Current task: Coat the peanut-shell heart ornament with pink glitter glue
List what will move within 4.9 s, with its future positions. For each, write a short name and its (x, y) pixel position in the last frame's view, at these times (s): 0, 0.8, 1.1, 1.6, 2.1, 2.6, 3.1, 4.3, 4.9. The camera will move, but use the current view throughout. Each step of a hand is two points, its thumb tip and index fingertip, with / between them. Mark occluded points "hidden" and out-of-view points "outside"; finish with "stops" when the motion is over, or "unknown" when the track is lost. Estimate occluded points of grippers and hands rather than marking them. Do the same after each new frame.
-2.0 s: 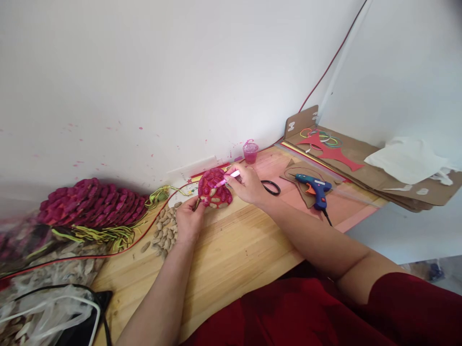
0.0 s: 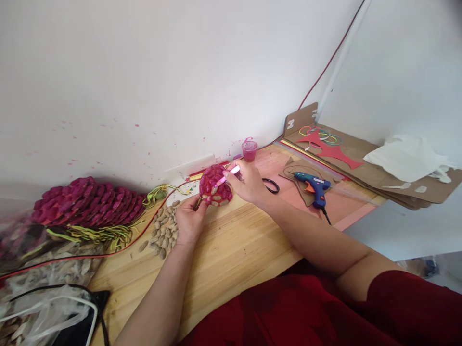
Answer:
right hand: (225, 171)/(228, 173) (224, 171)/(228, 173) (226, 170)/(229, 172) (220, 177)/(223, 178) (218, 183)/(221, 183) (219, 182)/(222, 183) (220, 178)/(222, 179) (219, 180)/(222, 181) (217, 183)/(220, 184)

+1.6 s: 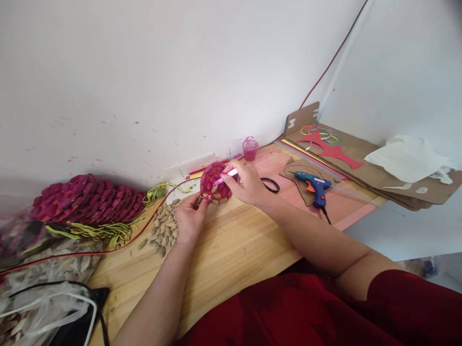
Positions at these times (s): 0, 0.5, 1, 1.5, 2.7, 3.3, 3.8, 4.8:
pink and white glue brush: (226, 177) (224, 181) (224, 180) (226, 177) (225, 180) (224, 180) (225, 177) (261, 131)
right hand: (221, 175)/(223, 177) (218, 181)/(221, 182) (220, 180)/(223, 182) (220, 176)/(223, 177) (220, 179)/(223, 179) (218, 181)/(221, 182) (220, 177)/(223, 178) (259, 128)/(261, 130)

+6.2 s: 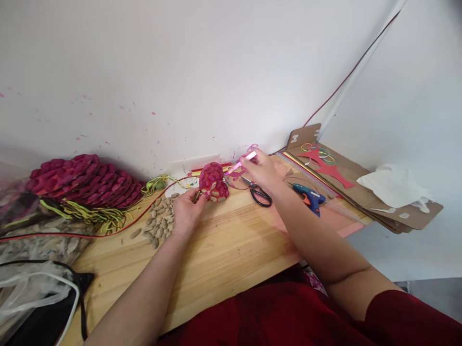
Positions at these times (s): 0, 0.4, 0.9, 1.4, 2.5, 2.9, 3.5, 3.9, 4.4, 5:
pink and white glue brush: hidden (228, 177) (227, 179) (230, 177) (226, 182) (226, 182) (225, 184) (230, 178) (222, 188) (221, 190)

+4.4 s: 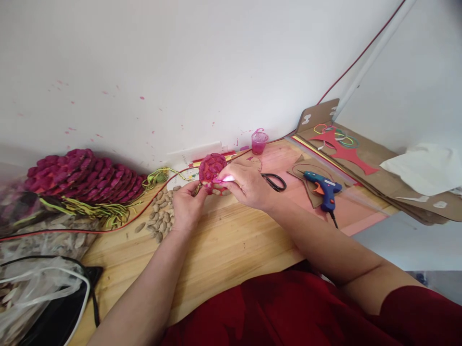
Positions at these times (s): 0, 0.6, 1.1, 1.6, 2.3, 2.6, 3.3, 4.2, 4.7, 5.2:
pink and white glue brush: (224, 180) (223, 182) (227, 176) (226, 177) (228, 173) (232, 168) stops
right hand: (221, 181)/(222, 184) (220, 183)/(221, 186) (224, 178)/(223, 178) (222, 179)/(222, 179) (225, 174)/(225, 175) (229, 169)/(228, 170) stops

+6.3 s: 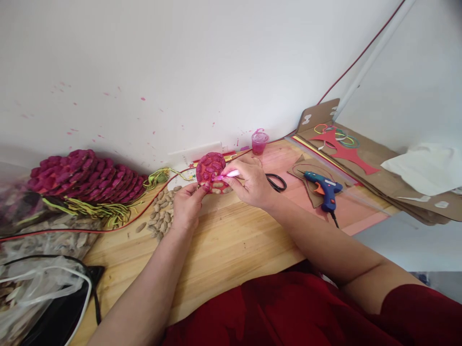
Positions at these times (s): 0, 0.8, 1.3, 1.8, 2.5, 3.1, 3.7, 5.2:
pink peanut-shell heart ornament: (212, 172) (212, 172) (214, 174) (214, 172) (211, 183) stops
pink and white glue brush: (227, 176) (224, 180) (233, 168) (233, 168) (230, 174) (228, 178) (226, 182) (229, 178)
left hand: (212, 184)/(209, 185) (212, 183)/(209, 184) (210, 184)/(205, 189) (211, 185)/(204, 190) (207, 195)/(199, 200) stops
right hand: (224, 177)/(224, 177) (221, 182)/(221, 183) (227, 170)/(228, 170) (229, 169)/(229, 169) (226, 175)/(226, 175) (224, 178)/(225, 179) stops

